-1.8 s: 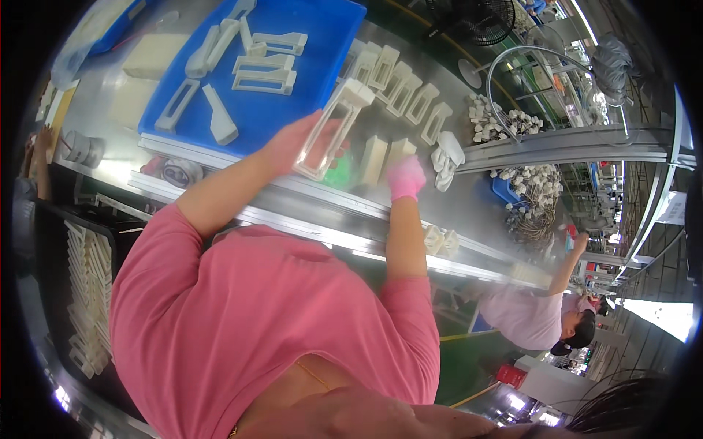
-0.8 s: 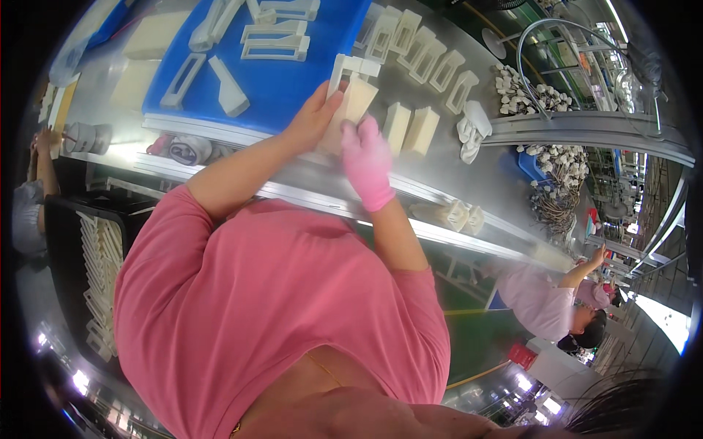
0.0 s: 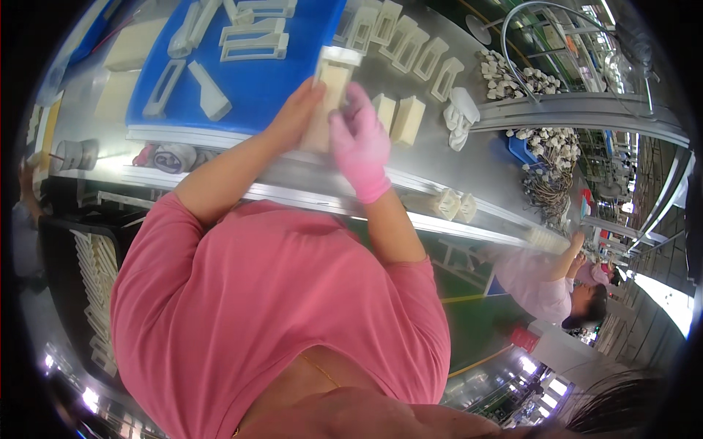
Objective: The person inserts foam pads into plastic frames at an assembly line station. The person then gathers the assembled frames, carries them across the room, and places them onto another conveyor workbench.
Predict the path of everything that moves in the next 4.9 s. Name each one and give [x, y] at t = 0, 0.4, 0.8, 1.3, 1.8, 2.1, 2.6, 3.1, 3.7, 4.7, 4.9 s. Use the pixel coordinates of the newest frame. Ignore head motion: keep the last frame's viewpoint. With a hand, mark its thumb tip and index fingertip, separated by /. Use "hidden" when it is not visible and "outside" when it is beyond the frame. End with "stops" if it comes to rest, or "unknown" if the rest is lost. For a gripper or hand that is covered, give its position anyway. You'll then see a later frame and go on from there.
white plastic frame: [331, 97] [322, 95] [330, 100] [342, 142] [340, 172] [330, 159] [412, 197] [456, 210] stops
white plastic frame: [209, 91] [209, 91] [209, 91] [209, 91] [209, 91] [209, 91] [209, 91] [219, 74] [333, 112] [331, 103] [319, 101]
cream foam pad: [328, 103] [314, 100] [320, 107] [326, 144] [321, 171] [324, 160] hidden hidden hidden hidden hidden
cream foam pad: hidden hidden hidden hidden hidden hidden hidden hidden [408, 113] [333, 106] [321, 108]
left hand: [322, 84]/[332, 81] [321, 83]/[329, 96] [329, 93]/[334, 103] [339, 145]/[347, 144] [329, 180]/[343, 176] [344, 165]/[348, 161] [257, 90]/[277, 79] [218, 65]/[219, 59] [337, 95]/[342, 99] [324, 85]/[335, 85] [326, 86]/[343, 98]
right hand: [341, 113]/[349, 103] [334, 123]/[332, 121] [341, 122]/[339, 121] [399, 122]/[398, 111] [383, 157]/[386, 149] [365, 161]/[378, 137] [406, 170]/[421, 155] [436, 182]/[458, 181] [379, 120]/[400, 109] [334, 121]/[346, 101] [359, 106]/[364, 94]

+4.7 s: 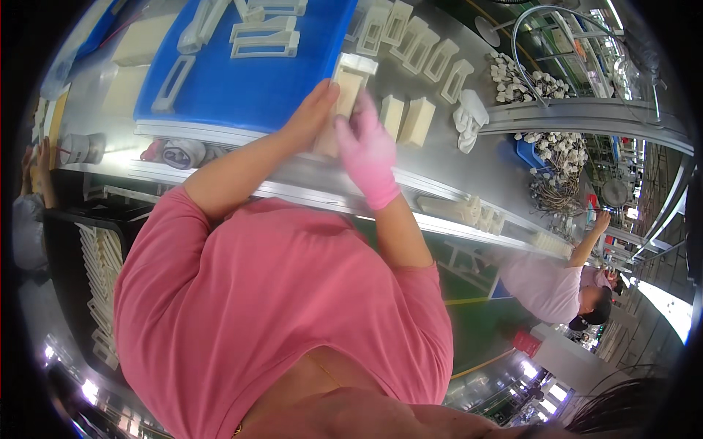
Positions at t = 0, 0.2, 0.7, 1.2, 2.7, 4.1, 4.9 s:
white plastic frame: [345, 102] [333, 101] [336, 102] [356, 155] [348, 178] [358, 164] [448, 209]
cream foam pad: [344, 105] [332, 107] [330, 109] [338, 160] [331, 179] [339, 169] hidden
left hand: [335, 85]/[346, 85] [337, 85]/[353, 98] [340, 94]/[348, 104] [353, 165]/[362, 154] [338, 193]/[353, 185] [352, 169]/[356, 150] [218, 64]/[211, 58]
right hand: [344, 121]/[357, 101] [369, 106]/[374, 94] [350, 125]/[353, 126] [404, 132]/[403, 125] [396, 175]/[396, 169] [365, 152]/[389, 133] [444, 191]/[458, 191]

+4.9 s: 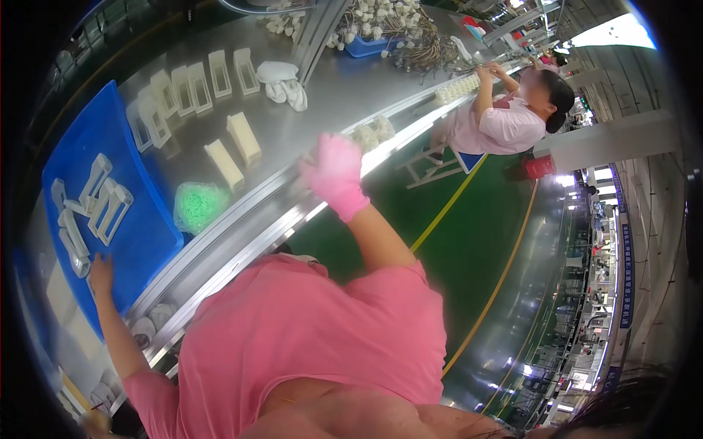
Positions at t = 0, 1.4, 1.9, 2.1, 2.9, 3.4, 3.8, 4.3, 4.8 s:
white plastic frame: [319, 176] [327, 163] stops
white plastic frame: hidden [151, 227] [132, 228] [140, 235] [141, 231] [137, 236] [137, 239] [138, 247] [152, 258]
cream foam pad: hidden [245, 126] [247, 123] [247, 114] [180, 210] [172, 213] [172, 217] [175, 227] [191, 241]
left hand: [109, 253]/[103, 254] [149, 236]/[151, 221] [139, 204]/[140, 199] [160, 197]/[166, 190] [164, 199]/[165, 187] [153, 198]/[163, 186] [157, 198]/[173, 194] [164, 205]/[178, 199] [191, 227]/[200, 214]
right hand: [304, 164]/[318, 150] [246, 135]/[254, 121] [248, 136]/[256, 121] [252, 132]/[263, 117] [184, 219]/[193, 212] [176, 208]/[178, 194] [210, 200]/[209, 197] [206, 197]/[205, 195] [201, 183]/[196, 180]

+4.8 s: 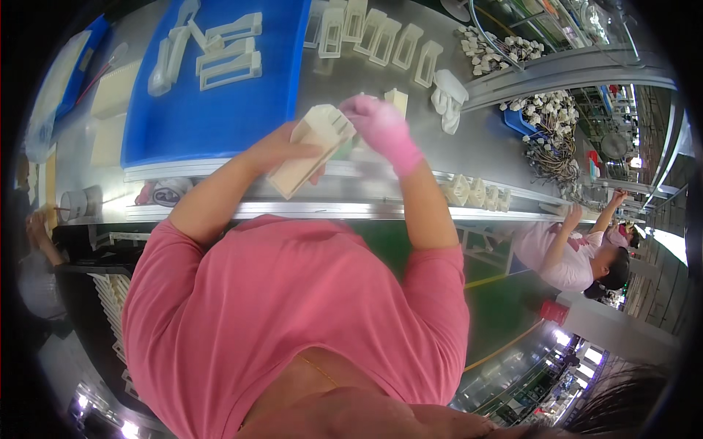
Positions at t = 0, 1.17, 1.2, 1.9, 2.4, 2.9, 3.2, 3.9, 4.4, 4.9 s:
white plastic frame: [310, 151] [306, 165] [307, 166] [425, 188] hidden hidden hidden hidden hidden hidden
white plastic frame: [225, 54] [225, 54] [225, 54] [225, 54] [225, 54] [225, 54] [225, 54] [238, 108] [239, 98] [250, 78]
white plastic frame: [230, 71] [230, 71] [230, 71] [230, 71] [230, 71] [230, 71] [233, 74] [256, 109] [252, 114] [252, 114]
cream foam pad: [303, 158] [298, 177] [299, 177] hidden hidden hidden hidden hidden hidden hidden
left hand: [318, 148]/[328, 143] [318, 165]/[321, 153] [318, 165]/[321, 153] [311, 130]/[316, 127] [314, 136]/[319, 134] [307, 127]/[310, 121] [238, 81]/[241, 70] [244, 118]/[243, 116] [236, 102]/[231, 84] [239, 86]/[235, 83]
right hand: [347, 120]/[343, 113] [323, 164]/[335, 134] [323, 165]/[334, 135] [416, 177]/[431, 176] [452, 192]/[461, 195] [460, 183]/[471, 180] [411, 129]/[424, 118] [393, 114]/[406, 104] stops

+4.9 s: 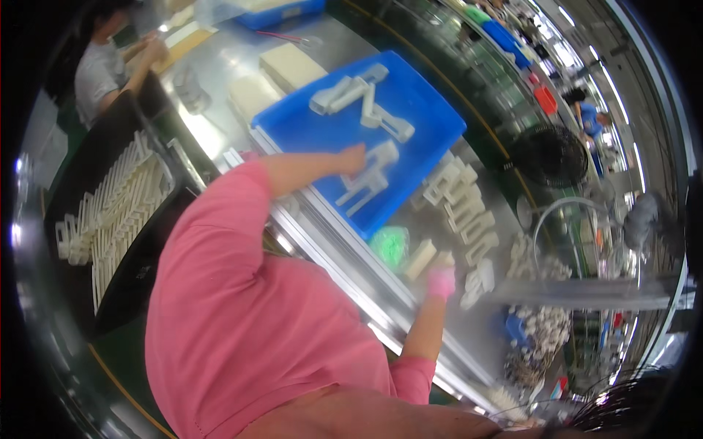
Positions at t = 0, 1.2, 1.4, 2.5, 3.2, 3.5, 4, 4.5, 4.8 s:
white plastic frame: [370, 162] [411, 208] [411, 211] [400, 210] [398, 220] [398, 220] [396, 221] [398, 233] [397, 231]
cream foam pad: [443, 262] [411, 222] [407, 223] [396, 216] [393, 225] [393, 225] [391, 224] [391, 235] [390, 234]
left hand: [360, 161]/[359, 156] [404, 206]/[409, 202] [405, 206]/[409, 200] [403, 195]/[410, 210] [402, 211]/[405, 226] [404, 212]/[404, 227] [404, 213]/[403, 225] [403, 229]/[402, 236] [403, 228]/[402, 234]
right hand: [435, 266]/[450, 267] [399, 233]/[407, 235] [396, 233]/[404, 236] [421, 228]/[424, 222] [383, 242]/[382, 243] [389, 244]/[387, 243] [391, 244]/[389, 241] [392, 239]/[392, 237] [393, 241]/[394, 238]

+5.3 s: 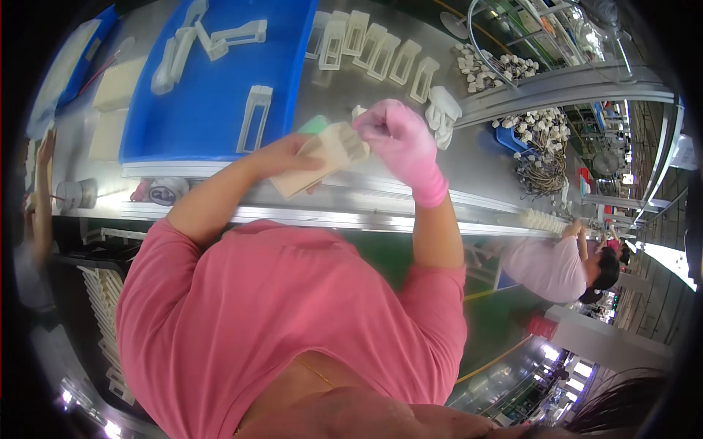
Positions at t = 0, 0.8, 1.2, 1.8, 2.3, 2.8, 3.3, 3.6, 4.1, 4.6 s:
white plastic frame: [319, 159] [320, 179] [324, 178] [322, 139] [318, 131] [311, 129] [309, 130] [326, 146] [322, 172] [319, 168]
cream foam pad: [310, 166] [313, 184] [319, 185] [320, 146] [316, 134] [312, 132] [308, 133] [322, 155] [317, 179] [312, 188]
left hand: [320, 165]/[329, 161] [331, 179]/[338, 184] [339, 171]/[342, 177] [325, 126]/[333, 128] [319, 121]/[324, 122] [314, 119]/[319, 116] [310, 116]/[314, 113] [325, 149]/[333, 140] [330, 171]/[338, 162] [327, 148]/[327, 147]
right hand: [365, 127]/[367, 122] [365, 151]/[365, 143] [359, 161]/[363, 144] [341, 161]/[356, 125] [324, 175]/[332, 136] [316, 179]/[327, 138] [320, 172]/[325, 138] [372, 162]/[384, 122] [348, 171]/[357, 135] [341, 149]/[355, 132]

